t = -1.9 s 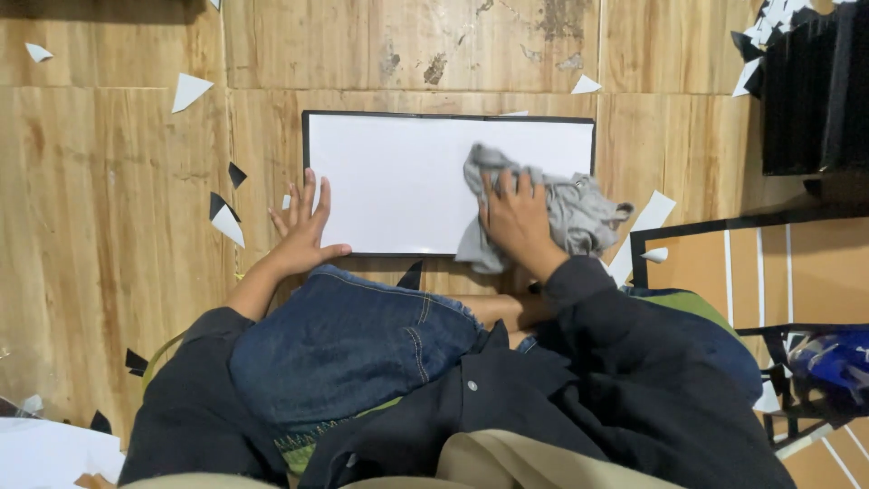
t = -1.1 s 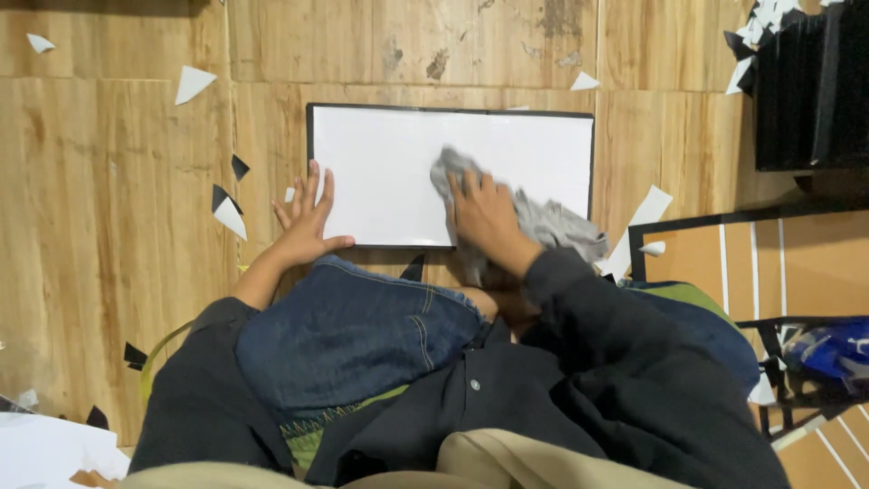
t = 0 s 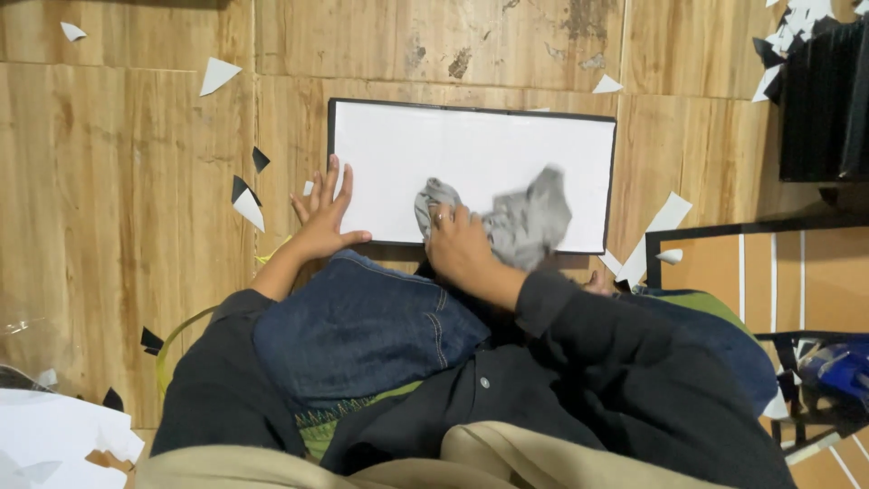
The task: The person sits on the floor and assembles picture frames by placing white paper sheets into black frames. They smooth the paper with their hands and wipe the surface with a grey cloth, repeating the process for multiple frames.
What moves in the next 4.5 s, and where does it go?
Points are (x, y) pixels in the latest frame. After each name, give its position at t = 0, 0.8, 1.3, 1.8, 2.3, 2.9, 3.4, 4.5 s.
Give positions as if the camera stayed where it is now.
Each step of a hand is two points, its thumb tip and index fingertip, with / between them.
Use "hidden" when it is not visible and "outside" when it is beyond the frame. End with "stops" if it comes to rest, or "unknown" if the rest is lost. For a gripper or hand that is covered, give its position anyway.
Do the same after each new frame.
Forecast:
grey cloth: (505, 221) (502, 239) (528, 168) (696, 142) (746, 142) (735, 156) stops
brown cardboard panel with black border and white stripes: hidden hidden outside outside outside outside outside (434, 70)
left hand: (375, 238)/(352, 169) (363, 204)/(355, 159) (390, 149)/(372, 110) (366, 213)/(341, 141) (344, 238)/(348, 166) (345, 242)/(352, 168) (345, 247)/(354, 169) (337, 181)/(340, 164)
right hand: (429, 229)/(435, 206) (429, 213)/(448, 194) (525, 144)/(525, 112) (750, 121)/(820, 100) outside outside outside (591, 174)/(592, 144)

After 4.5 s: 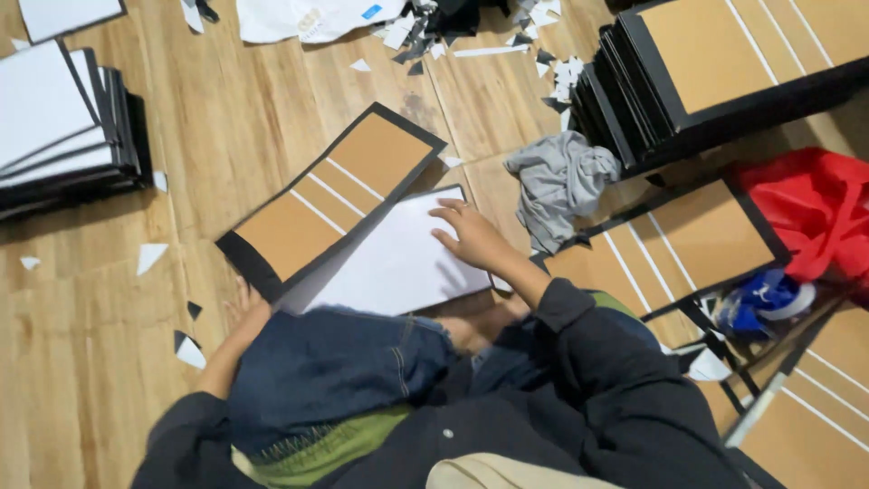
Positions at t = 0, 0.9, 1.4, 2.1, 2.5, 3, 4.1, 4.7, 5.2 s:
grey cloth: (559, 183) (559, 183) (559, 183) (559, 183) (559, 183) (559, 183) (529, 205) stops
brown cardboard panel with black border and white stripes: (333, 197) (261, 229) (361, 264) (370, 263) (363, 244) stops
white panel with black border: (387, 261) (387, 261) (387, 261) (431, 300) (407, 281) hidden hidden hidden hidden
left hand: (268, 309)/(269, 294) (216, 324)/(212, 307) (253, 343)/(240, 326) (276, 296)/(247, 300) (268, 273)/(233, 270) (346, 206)/(328, 177) (356, 207)/(338, 200) (366, 214)/(343, 177) (365, 222)/(347, 175)
right hand: (432, 237)/(425, 216) (466, 202)/(464, 195) (430, 252)/(440, 220) (464, 258)/(493, 252) (464, 236)/(485, 236) (492, 232)/(503, 210) (491, 210)/(528, 190) (489, 214)/(527, 193) (416, 205)/(427, 174)

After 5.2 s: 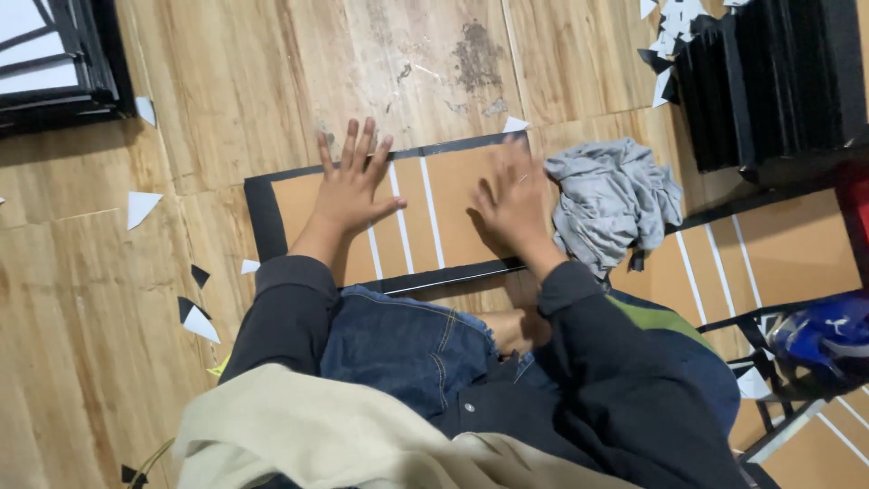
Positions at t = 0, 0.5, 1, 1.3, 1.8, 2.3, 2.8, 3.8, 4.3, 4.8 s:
rolled white paper sheet: hidden hidden hidden hidden outside outside outside (371, 21) (378, 44) (378, 44)
left hand: (410, 200)/(391, 133) (401, 199)/(400, 156) (408, 201)/(400, 150) (397, 191)/(391, 152) (348, 158)/(335, 132) (386, 172)/(385, 144) (386, 168)/(382, 136) (387, 172)/(383, 142) stops
right hand: (475, 184)/(495, 147) (477, 191)/(489, 167) (479, 190)/(490, 166) (481, 190)/(490, 166) (480, 191)/(489, 168) (480, 181)/(490, 163) (502, 68)/(535, 39) (485, 106)/(521, 62) (518, 164)/(556, 126) (502, 185)/(519, 148)

